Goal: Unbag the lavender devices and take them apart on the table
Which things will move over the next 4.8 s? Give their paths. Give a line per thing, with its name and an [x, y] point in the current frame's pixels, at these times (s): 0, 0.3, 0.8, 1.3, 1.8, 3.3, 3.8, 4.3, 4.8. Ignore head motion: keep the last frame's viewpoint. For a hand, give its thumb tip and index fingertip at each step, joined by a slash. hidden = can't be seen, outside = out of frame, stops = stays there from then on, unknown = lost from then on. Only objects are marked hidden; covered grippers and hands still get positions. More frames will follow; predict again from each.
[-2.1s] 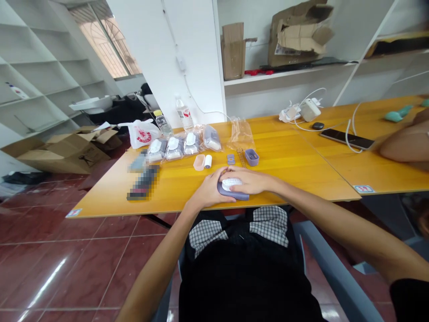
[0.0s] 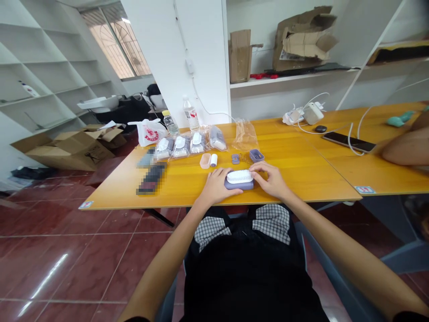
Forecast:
lavender device body: [239, 184] [238, 184] [238, 184] [237, 185] [237, 184] [241, 185] [241, 185] [242, 184] [228, 170]
white oval brush: [239, 176] [236, 177] [236, 177] [236, 177] [238, 176] [243, 177] [243, 177] [246, 173] [252, 167]
left hand: [242, 192]/[235, 171] [241, 191]/[235, 172] [242, 191]/[233, 172] [242, 192]/[233, 172] [242, 193]/[234, 173] [234, 194]/[232, 173] [235, 194]/[233, 174] [235, 195]/[233, 173] [230, 180]/[222, 169]
right hand: [250, 174]/[249, 174] [240, 177]/[239, 175] [241, 175]/[241, 179] [242, 176]/[241, 180] [236, 184]/[233, 175] [251, 177]/[251, 176] [252, 174]/[252, 178] [256, 171]/[256, 175] [257, 169]/[257, 171]

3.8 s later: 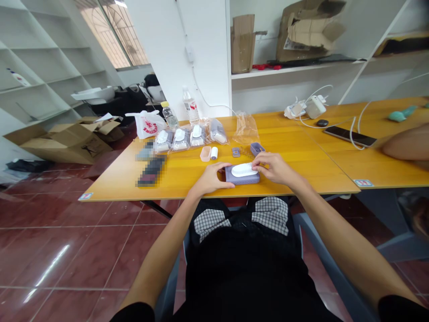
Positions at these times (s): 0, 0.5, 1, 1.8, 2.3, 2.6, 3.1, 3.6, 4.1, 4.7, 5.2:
lavender device body: [242, 178] [243, 177] [229, 163] [226, 159] [225, 160] [225, 160] [225, 160] [225, 160] [225, 160] [225, 160] [229, 160]
white oval brush: [244, 170] [247, 167] [252, 161] [240, 160] [240, 161] [240, 161] [240, 161] [240, 161] [240, 161] [240, 161] [243, 164]
translucent pink cap: [205, 154] [205, 154] [205, 154] [205, 154] [205, 154] [205, 154] [205, 154] [205, 154] [205, 154] [205, 154] [216, 151]
left hand: [236, 187]/[233, 167] [236, 187]/[234, 167] [231, 174]/[223, 162] [229, 172]/[224, 160] [211, 175]/[208, 165] [214, 177]/[207, 166] [214, 178]/[209, 167] [214, 178]/[209, 167] [214, 179]/[209, 167] [207, 167]/[205, 156] [228, 160]/[226, 149]
right hand: [253, 168]/[253, 171] [257, 164]/[257, 168] [258, 162]/[258, 165] [242, 169]/[241, 165] [273, 167]/[273, 157] [270, 172]/[272, 161] [269, 173]/[272, 161] [269, 173]/[272, 161] [269, 173]/[271, 161] [269, 172]/[270, 160] [230, 154]/[232, 151]

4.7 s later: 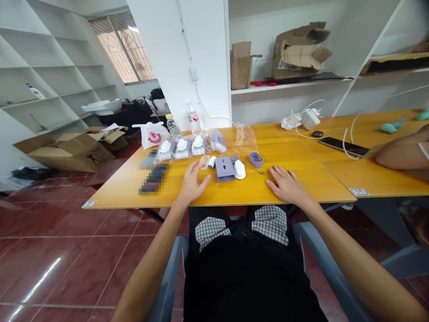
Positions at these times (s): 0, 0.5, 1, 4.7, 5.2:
lavender device body: [225, 169] [228, 168] [250, 171] [277, 151] [277, 151]
white oval brush: [239, 170] [242, 172] [266, 177] [293, 157] [293, 157]
translucent pink cap: [204, 161] [215, 160] [225, 160] [254, 151] [254, 151]
left hand: [208, 175]/[206, 165] [227, 168]/[226, 158] [251, 172]/[245, 160] [251, 181]/[261, 179] [233, 178]/[229, 170]
right hand: [267, 181]/[268, 169] [229, 163]/[232, 160] [255, 167]/[251, 164] [246, 174]/[240, 167] [238, 177]/[241, 167]

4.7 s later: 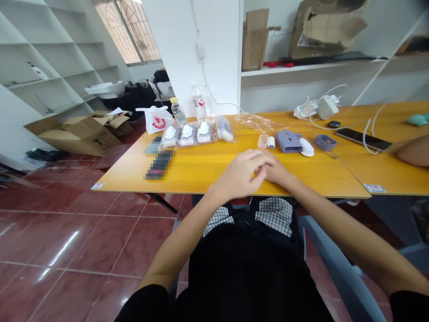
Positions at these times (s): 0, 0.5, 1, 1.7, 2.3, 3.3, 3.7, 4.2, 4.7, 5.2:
lavender device with white top: [225, 130] [225, 130] [225, 130] [221, 131] [254, 162] [251, 164] [223, 160] [220, 155] [224, 154] [246, 157]
clear plastic bag: [225, 131] [225, 131] [225, 131] [220, 131] [250, 161] [251, 164] [269, 143] [251, 125] [253, 123] [256, 120]
left hand: [261, 171]/[271, 170] [239, 168]/[235, 159] [238, 169]/[235, 159] [238, 170]/[235, 160] [221, 156]/[226, 149] [233, 165]/[229, 168] [209, 156]/[205, 162] [208, 156]/[209, 157] [211, 156]/[210, 158] [241, 172]/[243, 174]
right hand: [253, 163]/[247, 157] [244, 167]/[248, 156] [243, 167]/[246, 155] [224, 142]/[225, 129] [273, 162]/[271, 152] [273, 162]/[278, 162] [302, 134]/[307, 137] [252, 120]/[260, 119] [240, 135]/[240, 129] [248, 144]/[247, 143]

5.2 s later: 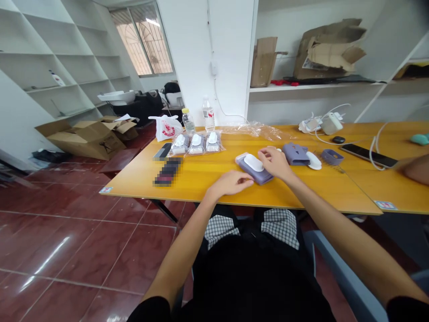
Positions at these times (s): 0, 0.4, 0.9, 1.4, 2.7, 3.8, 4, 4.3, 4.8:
lavender device with white top: [255, 167] [265, 170] [259, 170] stops
translucent pink cap: [239, 160] [246, 169] [241, 170] [241, 170] [242, 171] [241, 172] stops
left hand: [252, 182]/[252, 184] [249, 177]/[248, 166] [246, 181]/[237, 164] [234, 177]/[238, 168] [249, 181]/[250, 162] [249, 183]/[250, 164] [248, 183]/[250, 164] [250, 184]/[249, 165] [250, 187]/[249, 167]
right hand: [258, 154]/[256, 154] [272, 180]/[269, 164] [283, 181]/[281, 169] [282, 181]/[280, 171] [271, 180]/[272, 158] [265, 181]/[266, 162] stops

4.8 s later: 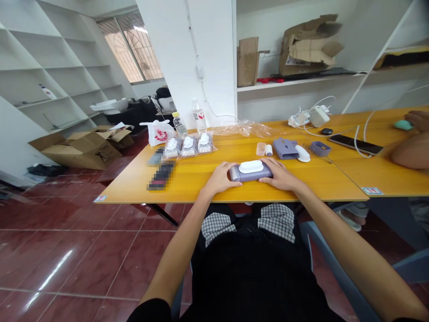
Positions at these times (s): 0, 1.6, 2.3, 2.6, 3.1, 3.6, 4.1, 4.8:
translucent pink cap: [231, 173] hidden [207, 160] stops
right hand: [259, 178]/[256, 160] [258, 177]/[256, 159] [259, 178]/[258, 154] [272, 176]/[267, 157] [273, 171]/[268, 162] [272, 172]/[265, 161] [273, 172]/[266, 157] [269, 176]/[268, 151]

